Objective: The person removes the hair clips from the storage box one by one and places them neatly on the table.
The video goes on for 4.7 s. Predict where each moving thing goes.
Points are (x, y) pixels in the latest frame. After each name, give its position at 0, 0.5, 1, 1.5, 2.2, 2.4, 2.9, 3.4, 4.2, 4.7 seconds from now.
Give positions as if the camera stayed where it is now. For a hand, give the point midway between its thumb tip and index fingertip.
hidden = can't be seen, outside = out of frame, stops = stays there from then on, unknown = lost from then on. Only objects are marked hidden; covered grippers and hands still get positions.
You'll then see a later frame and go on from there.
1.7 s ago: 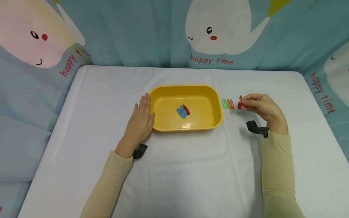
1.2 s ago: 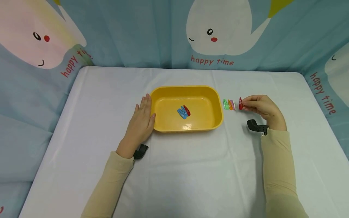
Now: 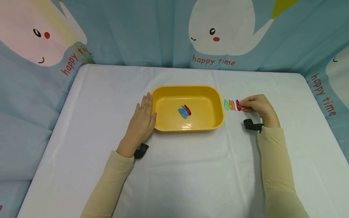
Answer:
right hand: (237, 103) (237, 103) (238, 104) (240, 104) (241, 103) (239, 102) (230, 97) (220, 97) (204, 97) (197, 98)

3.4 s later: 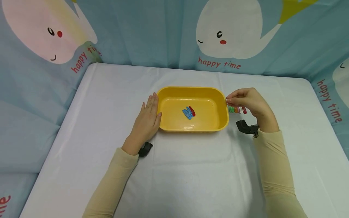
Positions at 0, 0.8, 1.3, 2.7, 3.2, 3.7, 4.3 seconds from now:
right hand: (225, 99) (209, 99) (202, 99) (191, 108) stops

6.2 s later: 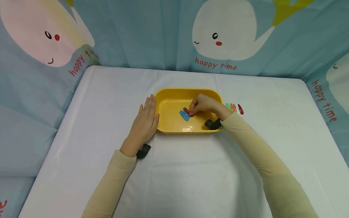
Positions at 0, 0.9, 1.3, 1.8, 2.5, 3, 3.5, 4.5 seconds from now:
red hair clip: (188, 112) (194, 105) (203, 104) (215, 103) (227, 100) (236, 99) (241, 102) (243, 107)
right hand: (188, 113) (193, 106) (202, 105) (213, 104) (227, 101) (236, 101) (240, 103) (243, 108)

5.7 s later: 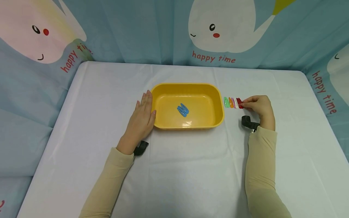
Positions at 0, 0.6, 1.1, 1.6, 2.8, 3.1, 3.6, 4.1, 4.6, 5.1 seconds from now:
blue hair clip: (185, 108) (185, 108) (185, 108) (185, 108) (185, 108) (185, 108) (184, 109) (185, 109) (185, 107) (191, 103)
right hand: (241, 103) (241, 103) (244, 102) (238, 98) (185, 102) (182, 107) (182, 108) (182, 107) (181, 106) (189, 101)

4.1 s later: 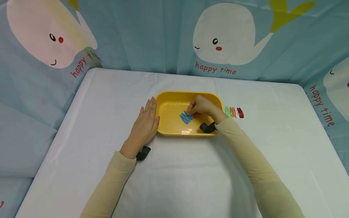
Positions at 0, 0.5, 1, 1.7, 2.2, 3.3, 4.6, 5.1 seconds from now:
blue hair clip: (188, 115) (188, 114) (194, 110) (209, 108) (216, 107) (231, 105) (245, 112) (244, 112)
right hand: (185, 114) (184, 112) (192, 108) (209, 107) (214, 106) (230, 103) (245, 110) (243, 111)

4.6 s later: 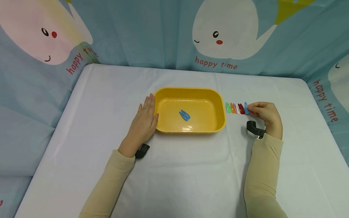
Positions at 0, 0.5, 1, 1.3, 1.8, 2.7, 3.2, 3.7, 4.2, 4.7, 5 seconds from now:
right hand: (246, 107) (244, 108) (244, 108) (245, 108) (245, 108) (239, 100) (223, 100) (206, 99) (193, 103) (188, 104) (187, 106)

